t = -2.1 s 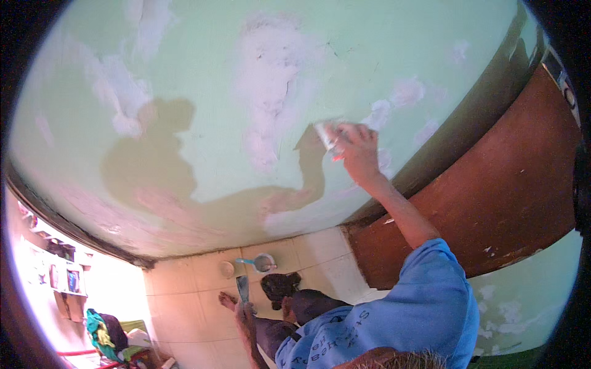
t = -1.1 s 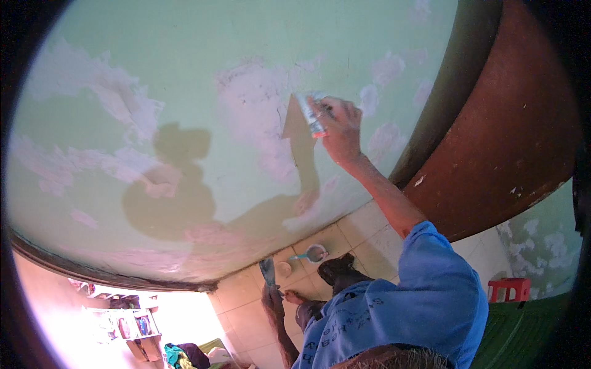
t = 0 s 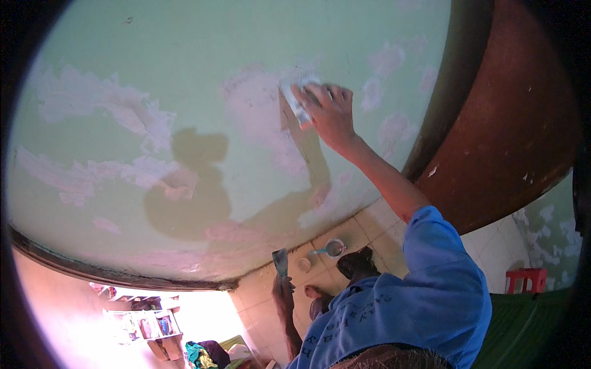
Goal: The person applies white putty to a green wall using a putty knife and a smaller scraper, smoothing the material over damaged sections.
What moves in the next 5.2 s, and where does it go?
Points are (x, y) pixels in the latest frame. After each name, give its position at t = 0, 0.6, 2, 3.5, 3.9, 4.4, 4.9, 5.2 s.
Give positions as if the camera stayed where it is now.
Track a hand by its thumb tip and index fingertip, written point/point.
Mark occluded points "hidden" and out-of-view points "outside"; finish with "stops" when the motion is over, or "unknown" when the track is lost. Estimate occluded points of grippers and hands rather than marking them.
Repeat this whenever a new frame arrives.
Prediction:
flat rectangular scraper with orange edge: (300, 100) (306, 116) (343, 75) (165, 20) (171, 14) (157, 26) (210, 17) (289, 204)
putty knife with teal handle: (282, 268) (279, 268) (287, 262) (257, 271) (251, 274) (250, 271) (250, 275) (250, 276)
left hand: (284, 279)/(286, 274) (283, 280)/(284, 275) (291, 273)/(292, 268) (254, 279)/(261, 276) (248, 281)/(255, 279) (245, 278)/(253, 276) (246, 283)/(254, 283) (248, 287)/(256, 285)
right hand: (309, 109)/(296, 88) (312, 123)/(302, 102) (345, 90)/(342, 77) (177, 50)/(154, 25) (196, 38)/(153, 22) (174, 40)/(151, 19) (224, 32)/(188, 20) (294, 211)/(279, 204)

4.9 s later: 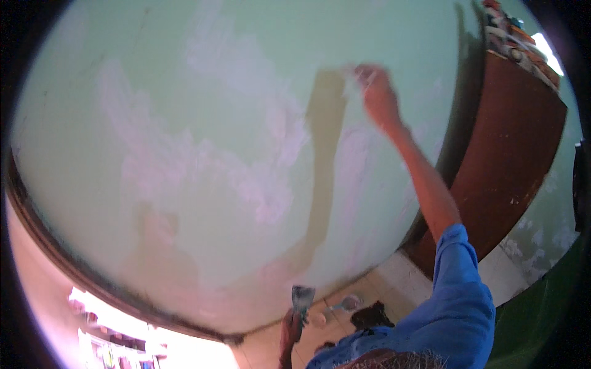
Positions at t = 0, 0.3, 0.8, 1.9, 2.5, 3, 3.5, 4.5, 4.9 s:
flat rectangular scraper with orange edge: (356, 77) (354, 228) (379, 325) (224, 227) (216, 184) (202, 177) (211, 187) (120, 149) (178, 187)
putty knife with teal handle: (301, 304) (302, 306) (322, 329) (238, 349) (233, 344) (233, 339) (231, 343) (219, 346) (217, 349)
left hand: (298, 312)/(304, 313) (301, 315)/(306, 314) (319, 337)/(324, 336) (235, 354)/(242, 353) (231, 349)/(238, 348) (231, 346)/(240, 345) (228, 348)/(237, 347) (219, 352)/(226, 350) (216, 355)/(224, 354)
right hand: (359, 90)/(344, 72) (358, 234)/(345, 230) (380, 326)/(380, 322) (233, 230)/(216, 215) (226, 188)/(206, 175) (209, 180)/(191, 170) (219, 193)/(199, 180) (140, 167)/(125, 155) (185, 184)/(168, 173)

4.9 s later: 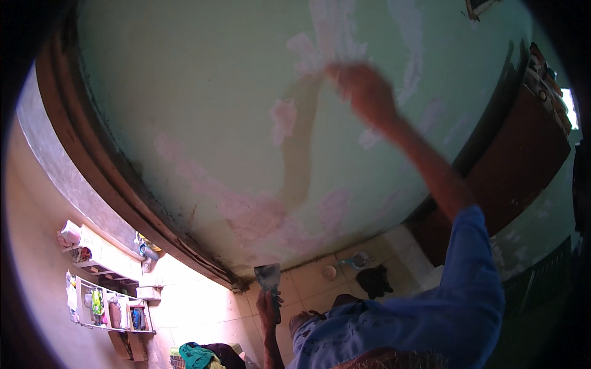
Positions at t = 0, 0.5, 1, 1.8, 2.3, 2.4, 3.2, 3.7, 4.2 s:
flat rectangular scraper with orange edge: (338, 79) (354, 99) outside outside (360, 157) (372, 160) (362, 231) (346, 243) (324, 241)
putty knife with teal handle: (270, 284) (276, 274) (276, 267) (278, 277) (275, 272) (281, 268) (335, 256) (316, 247) (315, 252)
left hand: (269, 291)/(276, 289) (275, 282)/(281, 281) (273, 275)/(279, 275) (276, 284)/(282, 282) (274, 282)/(281, 281) (277, 278)/(286, 277) (324, 261)/(331, 262) (314, 249)/(320, 253) (317, 256)/(320, 260)
right hand: (348, 79)/(333, 63) (358, 106)/(347, 88) outside outside (363, 167)/(357, 155) (382, 164)/(373, 155) (372, 241)/(359, 233) (355, 263)/(346, 249) (334, 254)/(327, 239)

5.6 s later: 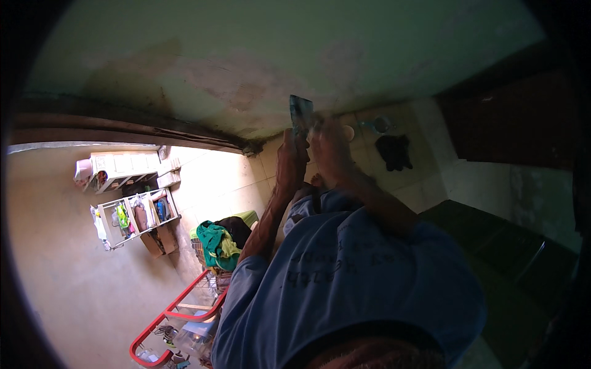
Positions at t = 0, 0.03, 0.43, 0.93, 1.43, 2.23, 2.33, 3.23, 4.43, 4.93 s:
flat rectangular scraper with orange edge: (318, 122) (320, 108) (331, 103) (323, 114) (323, 121) (315, 126) (318, 133) (338, 121) (336, 118) (313, 133)
putty knife with teal handle: (301, 122) (301, 119) (296, 132) (302, 135) (306, 139) (298, 140) (308, 139) (297, 147) (282, 153) (283, 155)
left hand: (301, 138)/(300, 139) (301, 139)/(300, 139) (291, 145)/(293, 147) (294, 149)/(293, 145) (294, 154)/(293, 149) (301, 154)/(300, 144) (307, 155)/(307, 145) (290, 156)/(295, 160) (277, 162)/(284, 161) (277, 161)/(285, 162)
right hand: (318, 133)/(312, 117) (319, 127)/(314, 112) (344, 95)/(342, 91) (330, 108)/(325, 110) (332, 119)/(330, 117) (319, 134)/(319, 123) (322, 140)/(320, 128) (346, 117)/(344, 119) (330, 108)/(335, 105) (322, 143)/(320, 129)

